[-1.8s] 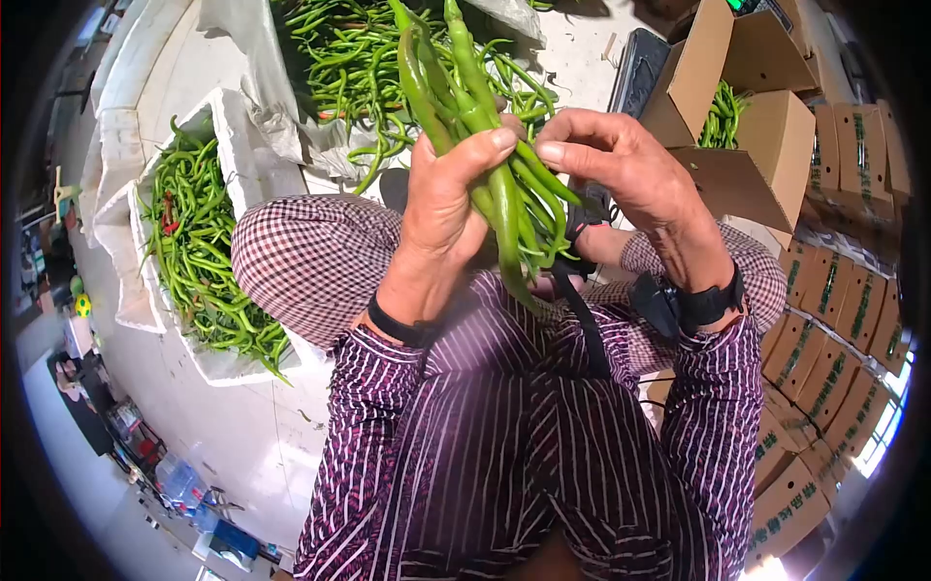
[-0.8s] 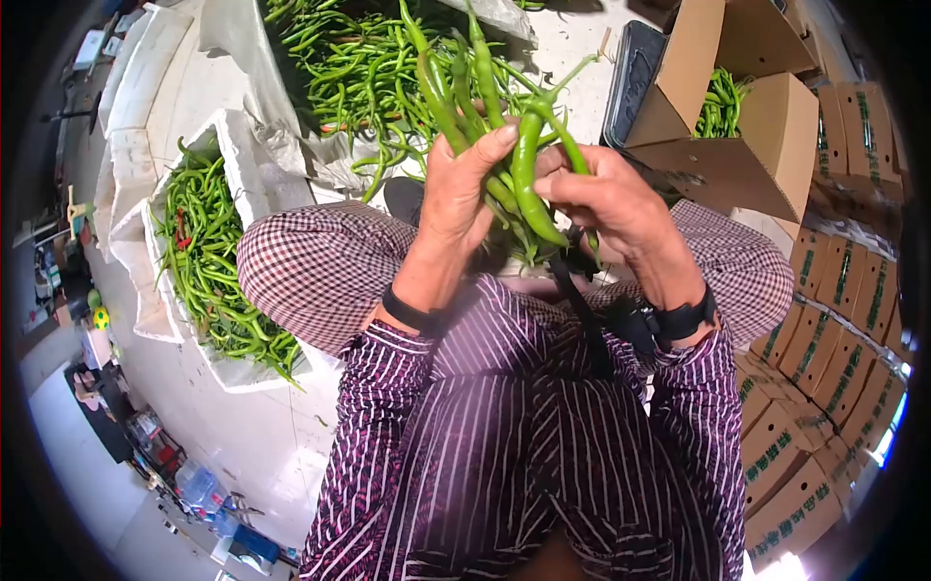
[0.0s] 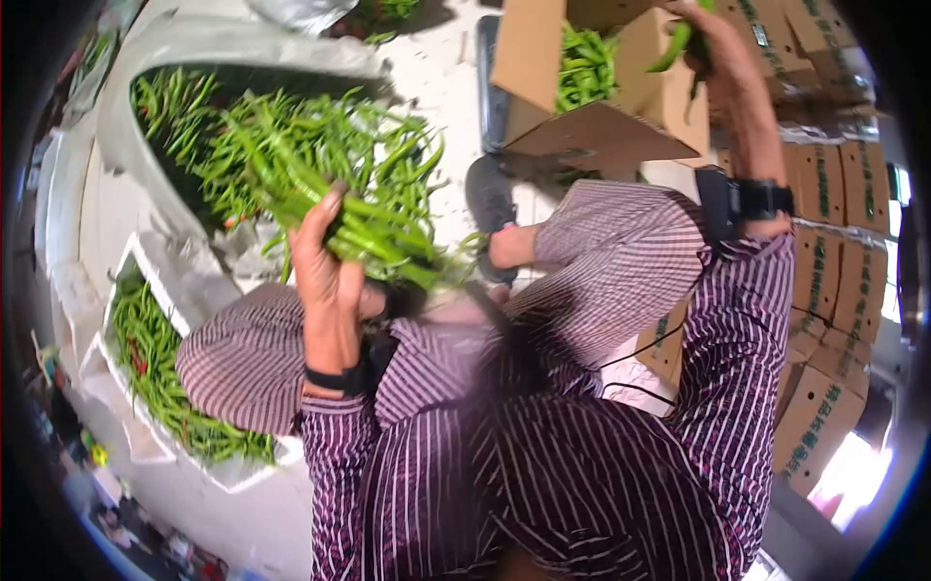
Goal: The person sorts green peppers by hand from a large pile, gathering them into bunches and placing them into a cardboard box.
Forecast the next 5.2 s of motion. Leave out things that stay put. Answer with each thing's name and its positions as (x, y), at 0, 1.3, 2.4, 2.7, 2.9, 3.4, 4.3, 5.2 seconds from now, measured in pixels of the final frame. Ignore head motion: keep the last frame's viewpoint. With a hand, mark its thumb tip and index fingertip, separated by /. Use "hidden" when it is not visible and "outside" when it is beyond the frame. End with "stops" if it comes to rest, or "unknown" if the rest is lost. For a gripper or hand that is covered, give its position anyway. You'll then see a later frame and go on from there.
bunch of green peppers: (342, 215) (305, 257) (352, 249) (338, 239) (344, 229) (348, 233) (310, 227) (339, 226)
handful of green peppers: hidden hidden (366, 185) (413, 151) (378, 192) (396, 213) (449, 163) (421, 205)
left hand: (328, 200)/(332, 178) (216, 232)/(219, 208) (283, 197)/(292, 173) (291, 198)/(299, 175) (319, 187)/(327, 167) (327, 183)/(340, 177) (281, 190)/(286, 171) (335, 184)/(333, 178)
right hand: outside/(663, 12) (466, 289)/(426, 265) (357, 193)/(365, 201) (402, 178)/(401, 178) (369, 241)/(369, 223) (384, 238)/(374, 226) (460, 189)/(420, 161) (421, 209)/(397, 214)

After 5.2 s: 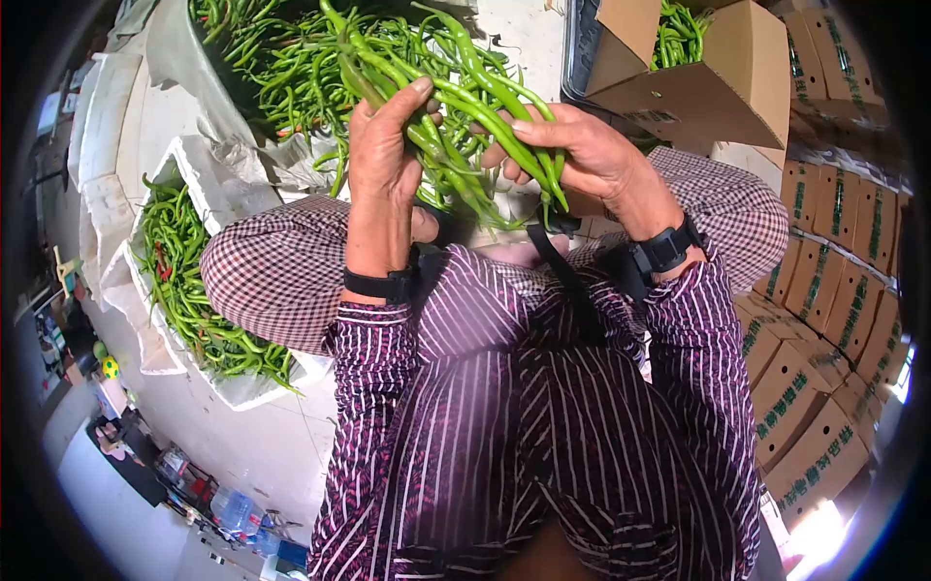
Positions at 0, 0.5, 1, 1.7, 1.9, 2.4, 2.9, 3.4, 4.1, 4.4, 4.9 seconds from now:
bunch of green peppers: (419, 128) (413, 131) (422, 134) (432, 125) (419, 109) (421, 123) (426, 119) (406, 110) (474, 104) (505, 96) (505, 132)
handful of green peppers: (516, 119) (513, 118) (816, 36) hidden hidden hidden hidden hidden hidden hidden hidden
left hand: (423, 83)/(420, 77) (400, 77)/(399, 65) (408, 85)/(414, 68) (415, 86)/(433, 51) (441, 104)/(436, 46) (426, 91)/(433, 65) (400, 83)/(427, 61) (394, 76)/(437, 63) (409, 58)/(458, 62) (353, 63)/(418, 49) (344, 59)/(375, 51)

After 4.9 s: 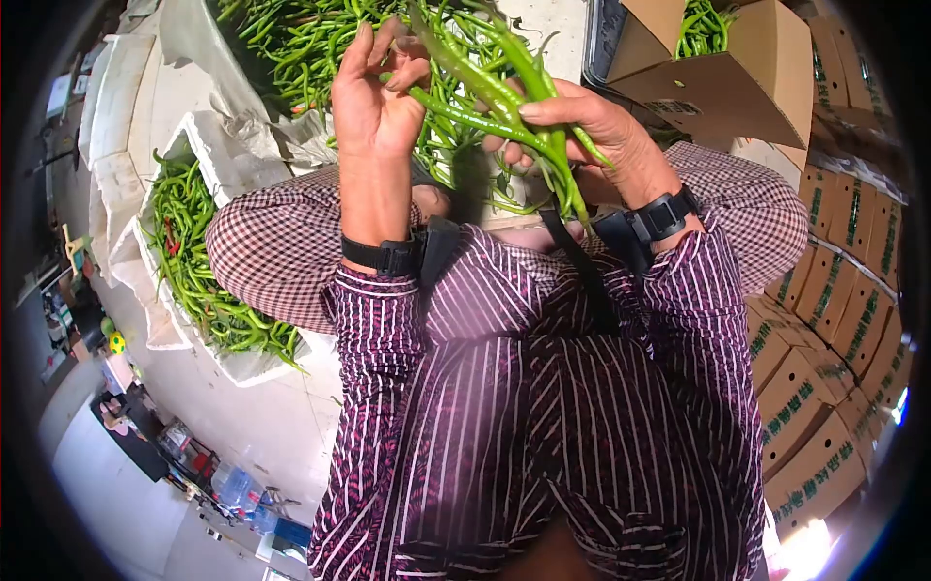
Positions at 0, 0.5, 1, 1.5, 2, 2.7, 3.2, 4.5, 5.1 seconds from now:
open cardboard box: (708, 51) (708, 51) (708, 51) (708, 51) (708, 51) (699, 45) (676, 49) (708, 62) (714, 51)
bunch of green peppers: (524, 109) (524, 100) (514, 100) (719, 86) (825, 54) hidden hidden hidden hidden
long curved green pepper: hidden hidden hidden hidden hidden (703, 113) (703, 113) (715, 116) (799, 78)
left hand: (359, 31)/(391, 24) (476, 64)/(489, 55) (469, 57)/(484, 43) (527, 32)/(526, 20) (648, 11)/outside (634, 9)/(623, 4) (578, 1)/outside (641, 24)/(633, 17) (645, 22)/(636, 14)
right hand: (525, 116)/(490, 100) (513, 125)/(486, 94) (514, 124)/(492, 92) (729, 73)/(690, 30) (833, 35)/(822, 27) (806, 90)/(794, 82) (794, 63)/(784, 53) (756, 128)/(741, 116) (811, 95)/(804, 96)

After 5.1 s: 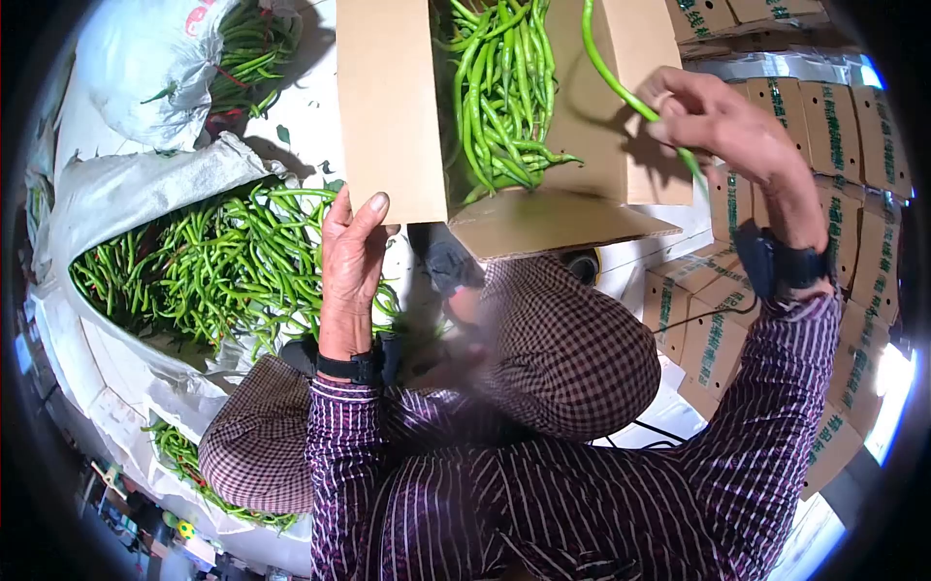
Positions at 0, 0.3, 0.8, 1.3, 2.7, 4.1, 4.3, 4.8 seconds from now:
open cardboard box: (512, 94) (508, 91) (500, 88) (504, 72) (500, 85) stops
long curved green pepper: (628, 96) (469, 128) hidden hidden hidden hidden hidden hidden
bunch of green peppers: hidden hidden hidden hidden hidden (296, 232) (296, 234) (243, 286)
left hand: (382, 194)/(379, 168) (372, 199)/(378, 185) (311, 244)/(315, 229) (219, 474)/(216, 456) (268, 310)/(268, 302) (283, 243)/(271, 236) (289, 241)/(285, 233) (248, 288)/(242, 267)
right hand: (651, 134)/(643, 125) (493, 164)/(491, 142) (451, 196)/(453, 197) (445, 193)/(447, 196) (334, 264)/(351, 267) (307, 250)/(308, 246) (297, 252)/(295, 247) (276, 314)/(267, 287)

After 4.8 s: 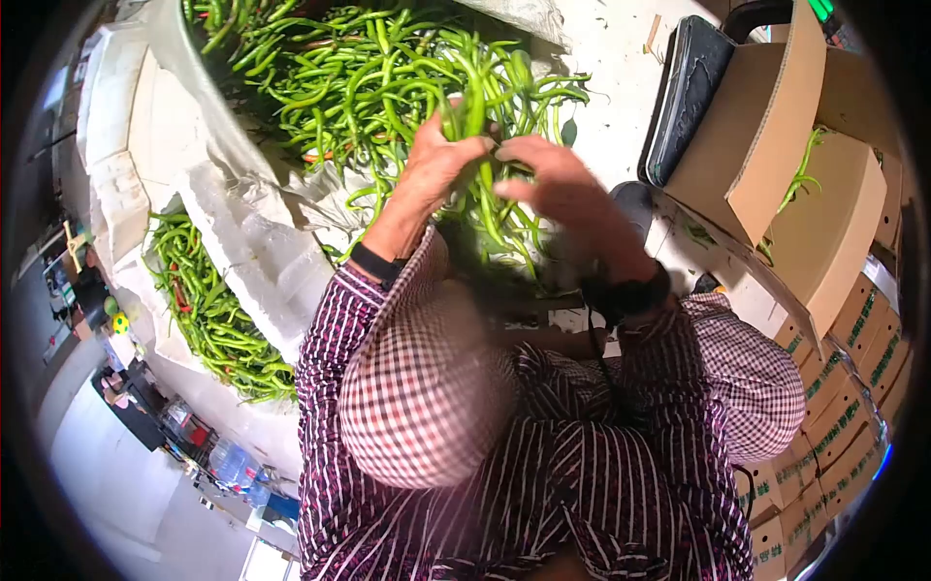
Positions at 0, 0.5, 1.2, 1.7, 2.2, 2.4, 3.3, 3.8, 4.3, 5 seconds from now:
bunch of green peppers: (473, 131) (285, 203) (346, 536) (461, 412) (435, 364) (430, 351) (323, 272) (494, 321) (505, 290) (488, 283)
handful of green peppers: hidden hidden hidden (604, 373) (724, 311) (699, 364) (667, 348) (686, 319) (606, 301) (659, 257)
left hand: (487, 138)/(482, 109) (144, 191)/(185, 54) outside/(78, 456) (393, 422)/(398, 319) (378, 360)/(387, 252) (355, 347)/(356, 251) (267, 262)/(270, 231) (507, 322)/(517, 233) (499, 245)/(511, 219) (502, 251)/(496, 213)
right hand: (503, 191)/(506, 154) (616, 134)/(609, 99) (712, 469)/(629, 420) (653, 393)/(635, 370) (710, 325)/(697, 298) (679, 376)/(671, 341) (659, 358)/(633, 348) (693, 315)/(660, 290) (590, 334)/(563, 259) (655, 271)/(628, 228)

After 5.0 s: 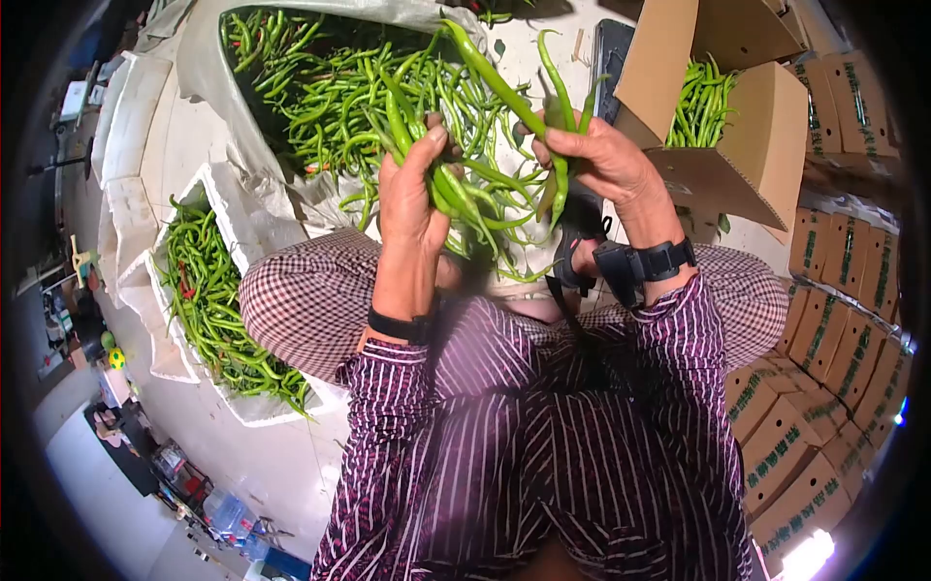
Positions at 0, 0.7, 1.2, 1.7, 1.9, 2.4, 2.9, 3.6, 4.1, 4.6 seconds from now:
bunch of green peppers: (433, 167) (420, 178) (453, 184) (482, 180) (484, 191) (477, 198) (489, 190) stops
handful of green peppers: (553, 131) (682, 27) (786, 85) hidden hidden hidden hidden hidden hidden hidden
left hand: (437, 132)/(435, 121) (417, 132)/(414, 121) (446, 131)/(450, 120) (474, 148)/(500, 104) (488, 162)/(517, 124) (491, 170)/(491, 150) (500, 173)/(504, 151) (491, 159)/(494, 154) (495, 167)/(496, 156) (484, 170)/(499, 156)
right hand: (548, 133)/(527, 122) (679, 35)/(650, 26) (792, 73)/(780, 69) (777, 211)/(720, 166) (572, 253)/(555, 184) (502, 217)/(495, 186) (537, 202)/(510, 184) (534, 199)/(513, 190) (535, 196)/(522, 194) (498, 233)/(512, 200)

